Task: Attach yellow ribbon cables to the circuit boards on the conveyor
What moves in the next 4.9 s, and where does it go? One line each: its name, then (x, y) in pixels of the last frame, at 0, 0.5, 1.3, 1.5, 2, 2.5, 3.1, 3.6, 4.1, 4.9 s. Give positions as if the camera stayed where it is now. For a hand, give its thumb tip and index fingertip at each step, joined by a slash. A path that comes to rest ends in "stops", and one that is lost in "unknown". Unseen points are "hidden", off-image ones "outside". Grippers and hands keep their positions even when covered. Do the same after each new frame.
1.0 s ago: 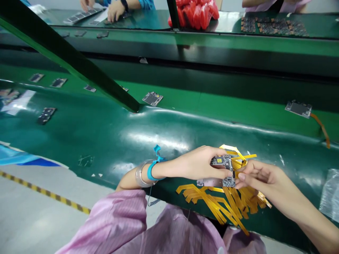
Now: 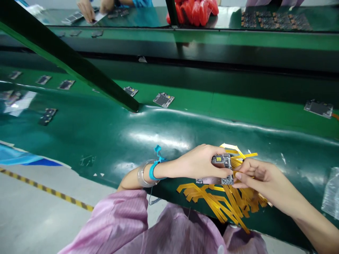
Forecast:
circuit board: (221, 170) (218, 169) (227, 166) (227, 166) (225, 169) (221, 171) (219, 172) (227, 156) (325, 100) (325, 100)
circuit board: (130, 92) (130, 92) (130, 92) (130, 92) (130, 92) (130, 92) (130, 92) (130, 92) (175, 100) (218, 130)
yellow ribbon cable: (239, 169) (249, 177) (247, 153) (247, 152) (245, 154) (242, 162) (239, 165) (257, 154) (294, 115) outside
left hand: (232, 174)/(221, 170) (236, 155)/(221, 166) (235, 169)/(227, 170) (234, 169)/(226, 171) (234, 166)/(231, 166) (231, 170)/(227, 170) (233, 176)/(228, 171) (234, 141)/(228, 140) (169, 107)/(178, 94) (220, 134)/(208, 127)
right hand: (234, 174)/(240, 181) (242, 159)/(233, 167) (242, 164)/(241, 164) (242, 164)/(241, 164) (244, 165)/(243, 164) (238, 171)/(238, 178) (234, 174)/(236, 182) (238, 158)/(237, 160) (287, 115)/(285, 114) (218, 156)/(213, 158)

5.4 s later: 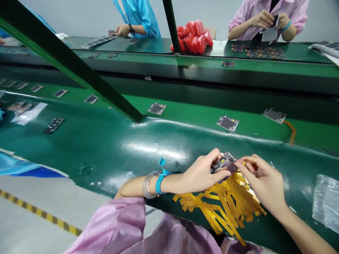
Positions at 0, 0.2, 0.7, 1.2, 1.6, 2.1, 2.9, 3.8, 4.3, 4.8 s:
circuit board: (225, 167) (226, 168) (214, 171) (213, 169) (213, 169) (208, 168) (236, 114) stops
circuit board: (157, 109) (157, 109) (157, 109) (157, 109) (157, 109) (157, 109) (186, 113) (218, 153) (221, 158) (214, 164)
yellow ribbon cable: (244, 165) (246, 166) (236, 173) (231, 169) (230, 168) (226, 167) (244, 122) (258, 125) stops
yellow ribbon cable: hidden hidden hidden hidden hidden hidden hidden (238, 157) (242, 163) (234, 165)
left hand: (231, 173)/(218, 165) (231, 176)/(219, 169) (233, 174)/(230, 169) (227, 180)/(223, 176) (226, 181)/(219, 177) (228, 172)/(212, 172) (188, 120)/(189, 110) (228, 158)/(214, 155) (231, 164)/(219, 159) (231, 170)/(221, 164)
right hand: (238, 164)/(237, 164) (240, 165)/(239, 166) (239, 173)/(239, 180) (229, 178)/(234, 186) (227, 180)/(232, 187) (225, 176)/(223, 179) (238, 126)/(239, 125) (232, 157)/(233, 154) (237, 166)/(236, 160) (233, 170)/(236, 175)

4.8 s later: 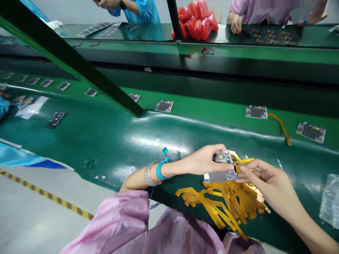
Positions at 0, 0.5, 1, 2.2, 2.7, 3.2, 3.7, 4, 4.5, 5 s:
circuit board: (221, 169) (220, 170) (218, 168) (306, 113) stops
circuit board: (135, 97) (135, 97) (135, 97) (154, 101) (207, 137) (225, 167) (229, 167) (223, 170) (221, 174) (219, 175)
yellow ribbon cable: (243, 167) (241, 167) (239, 167) (261, 120) stops
left hand: (236, 169)/(226, 162) (235, 172)/(226, 165) (232, 170)/(222, 164) (159, 104)/(158, 97) (211, 135)/(202, 133) (232, 166)/(223, 165) (234, 171)/(226, 170) (238, 162)/(232, 163) (235, 173)/(228, 171) (234, 174)/(233, 170)
right hand: (239, 170)/(241, 174) (237, 172)/(240, 177) (233, 172)/(234, 177) (224, 156)/(221, 156) (212, 163)/(212, 167) (238, 170)/(238, 167) (243, 171)/(239, 169) (244, 169)/(245, 167) (240, 173)/(240, 176) (240, 177)/(240, 180)

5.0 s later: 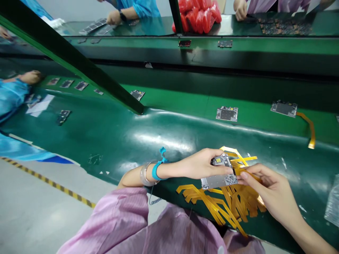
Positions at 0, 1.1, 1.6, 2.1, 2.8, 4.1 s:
circuit board: (219, 174) (220, 170) (212, 135) (288, 111) stops
circuit board: (137, 95) (137, 95) (137, 95) (155, 99) (205, 138) (226, 172)
yellow ribbon cable: (245, 172) (241, 171) (233, 131) (237, 114) (306, 116) (306, 116)
left hand: (235, 173)/(234, 168) (237, 171)/(223, 168) (201, 121)/(202, 120) (155, 103)/(160, 95) (214, 138)/(205, 132) (242, 167)/(238, 164)
right hand: (241, 176)/(241, 178) (234, 175)/(233, 180) (220, 137)/(221, 139) (237, 120)/(238, 116) (216, 161)/(217, 165) (248, 170)/(248, 177)

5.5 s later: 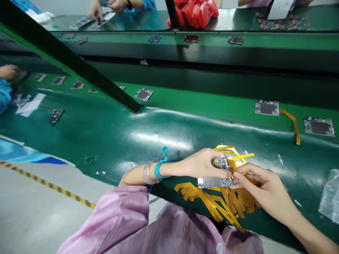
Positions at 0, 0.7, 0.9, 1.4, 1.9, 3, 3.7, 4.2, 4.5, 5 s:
circuit board: (217, 174) (207, 114) (218, 92) stops
circuit board: (144, 94) (144, 94) (144, 94) (156, 96) (180, 95) (219, 169) (217, 173) (216, 174) (214, 171) (220, 113)
yellow ribbon cable: (241, 174) (233, 129) (234, 106) stops
yellow ribbon cable: hidden hidden hidden hidden hidden (249, 165) (240, 172) (237, 175) (239, 169) (244, 128)
left hand: (233, 176)/(228, 175) (180, 113)/(180, 108) (150, 103)/(158, 87) (154, 103)/(160, 90) (183, 101)/(180, 97) (235, 164)/(228, 157) (233, 176)/(226, 171) (234, 178)/(228, 174) (234, 169)/(223, 171) (187, 115)/(190, 112)
right hand: (232, 176)/(232, 180) (224, 112)/(220, 118) (237, 95)/(238, 94) (209, 164)/(210, 167) (217, 155)/(212, 157) (241, 167)/(240, 164) (237, 175)/(237, 179) (234, 177)/(235, 181) (239, 167)/(231, 172) (230, 114)/(229, 118)

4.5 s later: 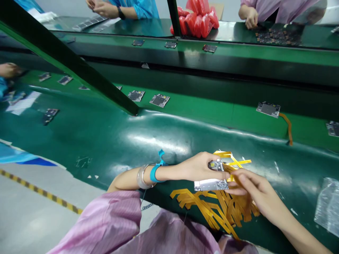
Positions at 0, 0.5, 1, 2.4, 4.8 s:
circuit board: (212, 178) (218, 120) (232, 102) stops
circuit board: (159, 100) (159, 100) (171, 102) (218, 172) (240, 100)
circuit board: (136, 95) (136, 95) (136, 95) (136, 95) (188, 105)
yellow ribbon cable: (236, 176) (241, 135) (240, 118) stops
yellow ribbon cable: hidden hidden hidden (240, 168) (249, 117)
left hand: (231, 177)/(220, 178) (186, 120)/(189, 117) (169, 109)/(175, 94) (227, 172)/(219, 168) (190, 110)/(189, 104)
right hand: (236, 174)/(228, 179) (228, 121)/(227, 124) (243, 137)/(241, 136) (233, 172)/(231, 171) (210, 156)/(211, 158)

